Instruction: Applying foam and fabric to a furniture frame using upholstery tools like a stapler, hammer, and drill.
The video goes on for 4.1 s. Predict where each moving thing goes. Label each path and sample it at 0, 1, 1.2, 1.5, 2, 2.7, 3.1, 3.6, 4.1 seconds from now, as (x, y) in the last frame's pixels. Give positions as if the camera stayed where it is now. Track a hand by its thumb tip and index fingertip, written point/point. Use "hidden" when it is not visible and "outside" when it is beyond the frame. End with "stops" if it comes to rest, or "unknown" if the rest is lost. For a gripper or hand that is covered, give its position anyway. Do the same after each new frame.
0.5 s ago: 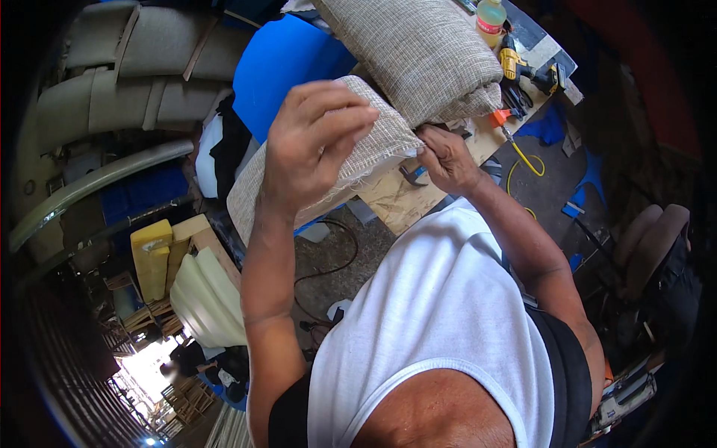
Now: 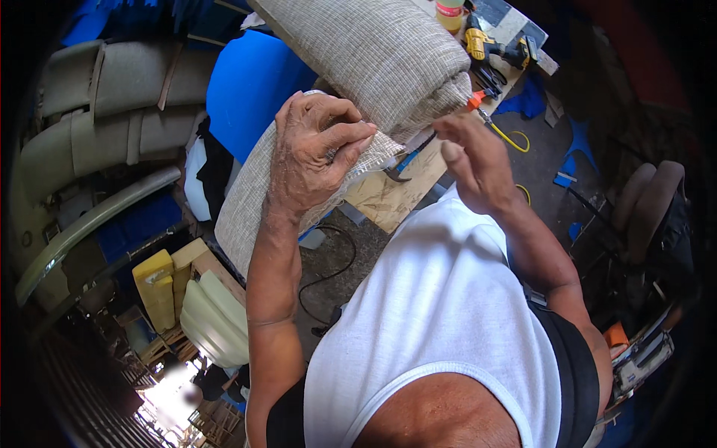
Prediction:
orange pneumatic stapler: (475, 101) (475, 101) (475, 101) (475, 101) (475, 101) (475, 101) (475, 101) (451, 85) (457, 74)
beige woven fabric cover: (264, 179) (263, 194) (283, 178) (291, 169) (288, 167) (288, 180) (300, 162) (291, 167) (276, 187)
left hand: (366, 142)/(369, 133) (360, 171)/(316, 127) (355, 176)/(301, 125) (340, 181)/(288, 130) (230, 123)/(224, 97) (364, 151)/(314, 95) (370, 154)/(313, 93) (356, 165)/(302, 103) (373, 149)/(315, 103)
right hand: (436, 150)/(436, 126) (368, 153)/(386, 166) (368, 158)/(390, 171) (379, 178)/(395, 179) (384, 162)/(395, 162) (372, 162)/(382, 162) (372, 172)/(377, 172) (470, 113)/(473, 98) (461, 90)/(465, 81)

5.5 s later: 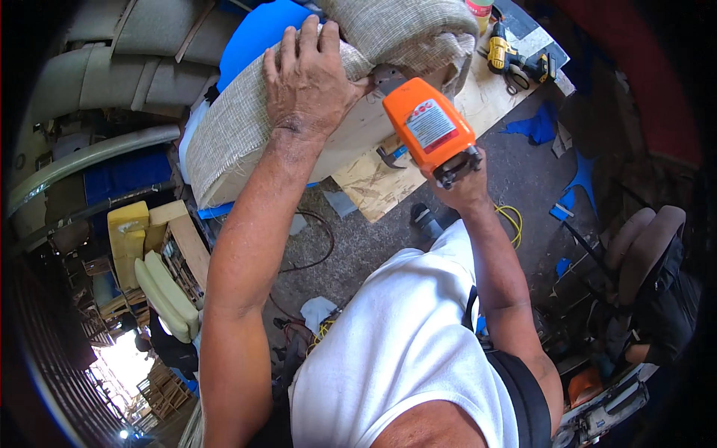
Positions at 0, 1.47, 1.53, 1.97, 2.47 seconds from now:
orange pneumatic stapler: (430, 127) (493, 157) (498, 154) (512, 81) (502, 48)
beige woven fabric cover: (255, 121) (250, 120) (249, 120) (280, 79) (285, 56)
left hand: (370, 78)/(332, 23) (378, 73)/(340, 27) (382, 71)/(348, 28) (332, 106)/(341, 86) (350, 111)/(342, 86)
right hand: (419, 164)/(423, 135) (475, 175)/(487, 153) (487, 176)/(501, 154) (492, 139)/(488, 114) (428, 169)/(419, 160)

